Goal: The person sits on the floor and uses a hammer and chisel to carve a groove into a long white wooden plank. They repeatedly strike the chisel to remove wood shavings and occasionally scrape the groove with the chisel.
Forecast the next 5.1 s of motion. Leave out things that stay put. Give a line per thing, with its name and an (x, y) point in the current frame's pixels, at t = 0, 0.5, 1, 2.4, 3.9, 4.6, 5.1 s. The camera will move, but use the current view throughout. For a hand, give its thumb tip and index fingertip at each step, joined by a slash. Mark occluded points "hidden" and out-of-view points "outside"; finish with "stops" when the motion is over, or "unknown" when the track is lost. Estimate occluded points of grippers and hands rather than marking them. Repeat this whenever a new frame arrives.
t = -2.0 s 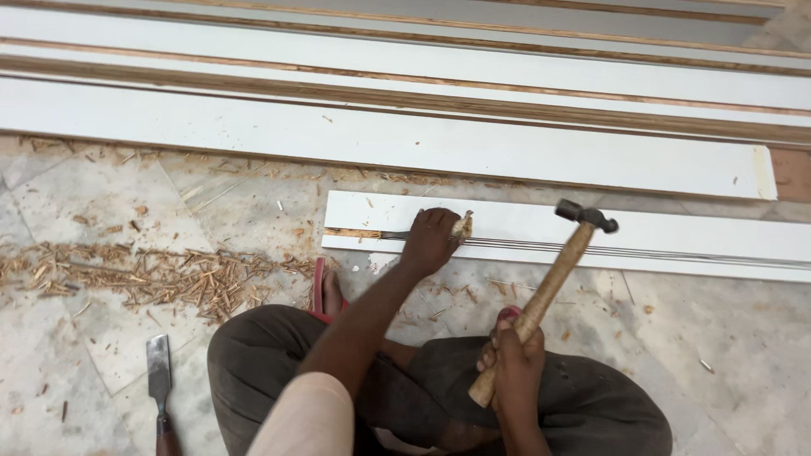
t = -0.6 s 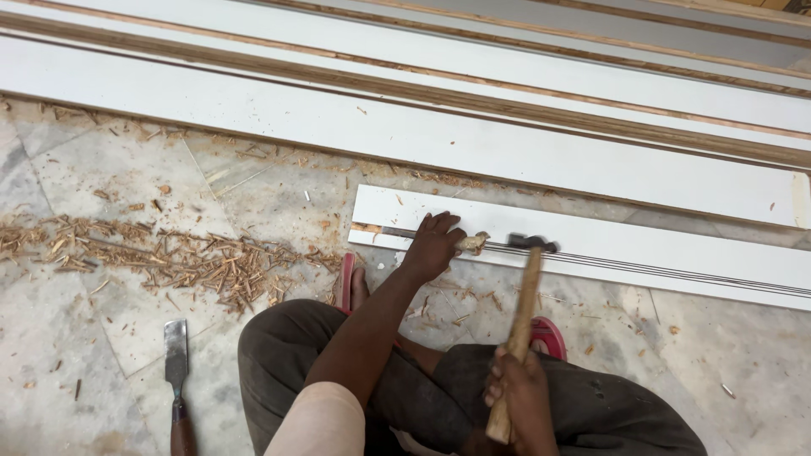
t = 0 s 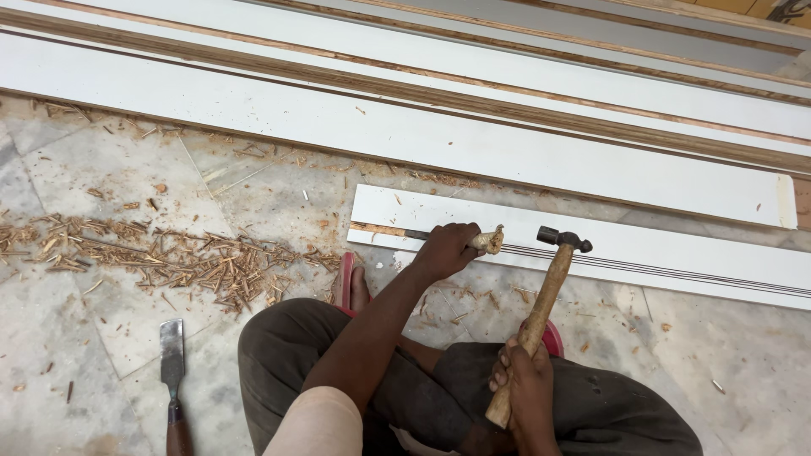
ball-peen hammer with wooden handle: (541, 314) (568, 319) (552, 324) (538, 324) outside (786, 317) (630, 313)
narrow chisel with green collar and frayed wooden handle: (451, 238) (451, 238) (436, 235) (443, 216) (449, 221) (450, 223) (422, 220)
left hand: (481, 253)/(472, 242) (482, 252)/(475, 240) (466, 249)/(461, 237) (479, 217)/(475, 209) (478, 227)/(478, 216) (467, 235)/(465, 224) (448, 227)/(451, 221)
right hand: (510, 339)/(512, 346) (526, 350)/(531, 346) (523, 345)/(523, 350) (510, 350)/(511, 351) (693, 394)/(687, 403) (663, 366)/(679, 359) (576, 374)/(579, 369)

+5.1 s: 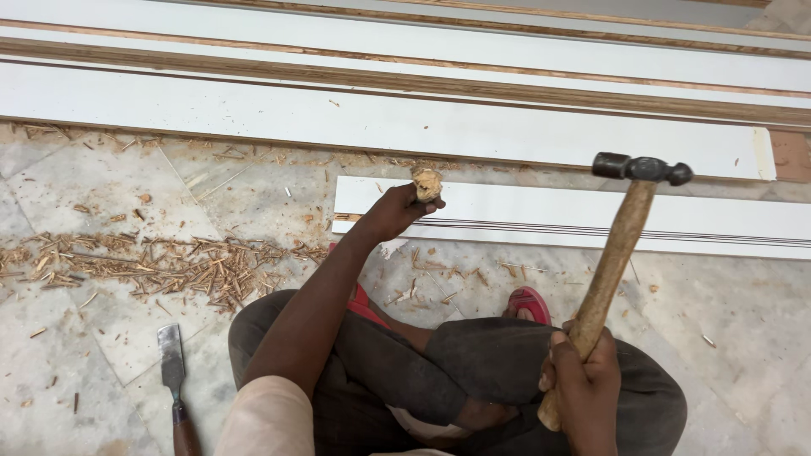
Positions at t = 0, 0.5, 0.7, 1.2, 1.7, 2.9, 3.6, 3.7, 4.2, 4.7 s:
ball-peen hammer with wooden handle: (608, 272) (578, 284) (572, 284) (663, 238) (620, 229) (568, 271) (549, 260) (553, 256) (537, 267) (551, 269)
narrow chisel with green collar and frayed wooden handle: (408, 203) (413, 205) (416, 205) (419, 203) (427, 203) (432, 204) (423, 203) (428, 203) (436, 213) (394, 196)
left hand: (433, 207)/(436, 202) (438, 207)/(438, 199) (439, 206)/(438, 199) (440, 207)/(437, 203) (444, 212)/(442, 202) (443, 216)/(445, 203) (438, 210)/(436, 195) (443, 211)/(442, 196) (441, 218)/(446, 210) (401, 204)/(402, 190)
right hand: (559, 336)/(563, 332) (536, 342)/(540, 337) (531, 342)/(537, 337) (560, 326)/(576, 319) (550, 310)/(558, 302) (534, 308)/(536, 308) (517, 306)/(520, 301) (512, 309)/(517, 304) (497, 314)/(499, 312) (518, 303)/(521, 303)

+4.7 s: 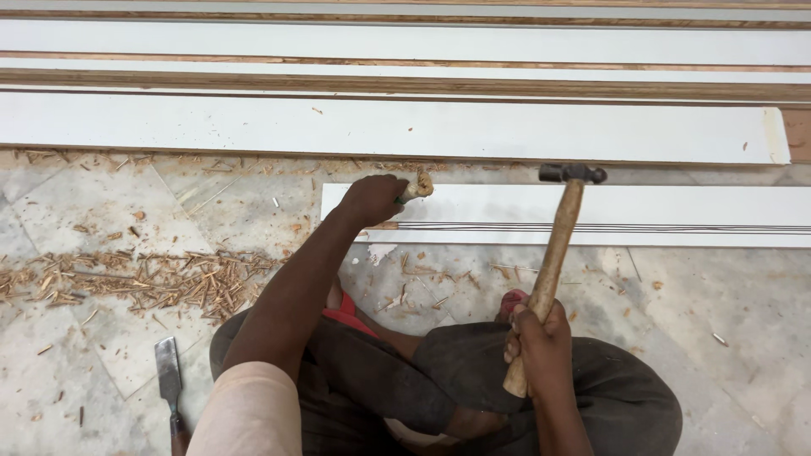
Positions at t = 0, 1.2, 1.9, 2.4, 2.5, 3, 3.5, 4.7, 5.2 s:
ball-peen hammer with wooden handle: (551, 269) (518, 313) (508, 304) (535, 300) (518, 304) (498, 299) (516, 296) (484, 322) (483, 322)
narrow chisel with green collar and frayed wooden handle: (393, 200) (415, 225) (420, 217) (422, 215) (423, 215) (419, 212) (420, 213) (359, 190) (370, 192)
left hand: (400, 208)/(401, 194) (424, 230)/(427, 230) (428, 220)/(432, 219) (430, 220)/(434, 215) (430, 219)/(435, 214) (425, 216)/(433, 215) (428, 217)/(432, 216) (375, 185)/(359, 156) (386, 193)/(377, 156)
right hand: (519, 305)/(523, 305) (481, 350)/(487, 345) (487, 346)/(491, 341) (500, 348)/(507, 332) (482, 347)/(489, 337) (484, 344)/(489, 337) (495, 334)/(497, 330) (473, 346)/(476, 348) (471, 345)/(475, 347)

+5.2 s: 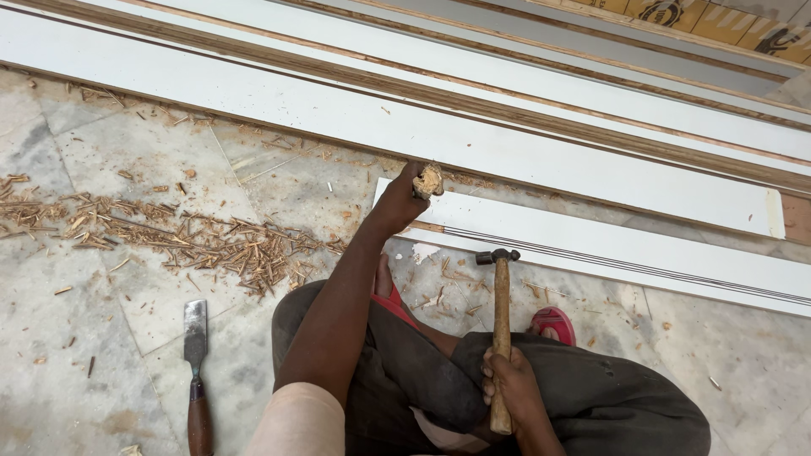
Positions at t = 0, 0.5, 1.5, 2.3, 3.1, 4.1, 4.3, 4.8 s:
ball-peen hammer with wooden handle: (501, 332) (500, 332) (514, 245) (524, 235) (511, 304) (505, 301) stops
narrow chisel with green collar and frayed wooden handle: (413, 198) (414, 197) (421, 200) (461, 199) (460, 205) (442, 184) (425, 190) (422, 212)
left hand: (429, 201)/(426, 166) (422, 200)/(416, 186) (434, 204)/(436, 178) (427, 191)/(430, 176) (453, 205)/(455, 200) (442, 190)/(445, 163) (431, 195)/(430, 186) (432, 218)/(427, 194)
right hand: (488, 352)/(489, 356) (488, 350)/(489, 354) (491, 307)/(506, 297) (515, 288)/(520, 280) (500, 326)/(497, 329) (493, 323)/(494, 328) stops

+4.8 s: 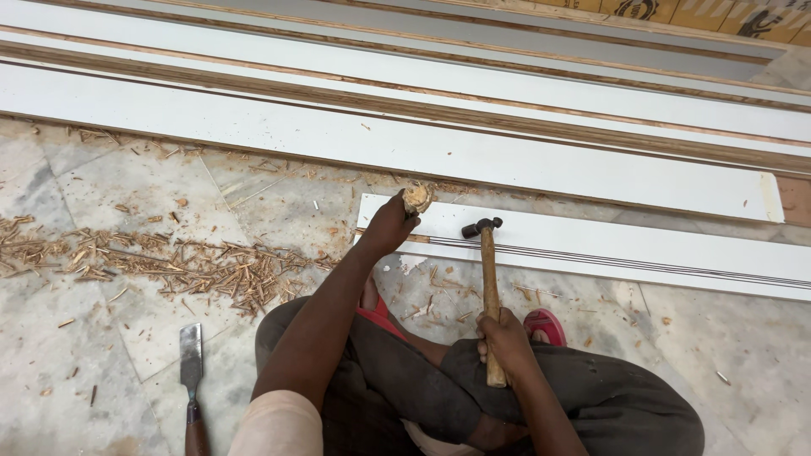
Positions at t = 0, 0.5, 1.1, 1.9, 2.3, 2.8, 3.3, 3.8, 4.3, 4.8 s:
ball-peen hammer with wooden handle: (490, 298) (497, 283) (507, 236) (494, 289) (498, 286) (492, 278) (471, 262) (513, 315) (504, 314) (545, 265)
narrow chisel with green collar and frayed wooden handle: (408, 214) (411, 212) (414, 213) (412, 186) (411, 201) (409, 206) (411, 202) (413, 198) (456, 240) (446, 244)
left hand: (418, 219)/(412, 196) (422, 220)/(414, 199) (423, 221)/(417, 192) (418, 195)/(408, 170) (416, 209)/(409, 181) (416, 214)/(414, 191) (418, 208)/(410, 186) (431, 207)/(414, 190) (470, 249)/(470, 233) (460, 256)/(467, 244)
right hand: (479, 317)/(482, 321) (487, 325)/(490, 318) (502, 309)/(516, 297) (486, 328)/(491, 333) (487, 328)/(491, 330) (482, 332)/(486, 325) (470, 312)/(476, 312) (500, 334)/(503, 341) (492, 332)/(495, 340) (561, 304)/(570, 300)

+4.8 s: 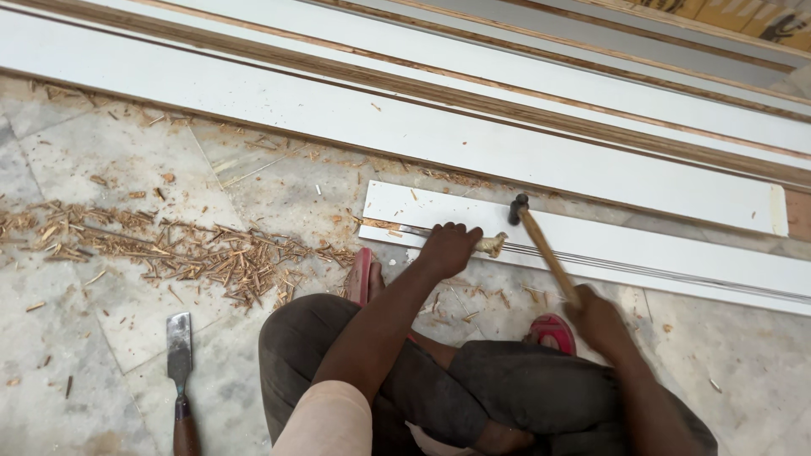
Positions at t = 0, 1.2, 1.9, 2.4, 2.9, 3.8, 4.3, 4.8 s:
ball-peen hammer with wooden handle: (555, 269) (542, 232) stops
narrow chisel with green collar and frayed wooden handle: (451, 237) (455, 249) (440, 249) (432, 250) (415, 246) (422, 248) (436, 248) (404, 245)
left hand: (466, 251)/(474, 239) (446, 286)/(447, 255) (437, 298)/(443, 267) (445, 306)/(446, 281) (441, 310)/(436, 301) (441, 314)/(435, 310) stops
right hand: (568, 308)/(577, 303) (473, 263)/(473, 249) (461, 264)/(447, 248) (457, 266)/(432, 248) (443, 264)/(415, 246) (452, 260)/(419, 245) (466, 253)/(431, 246) (434, 256)/(403, 243)

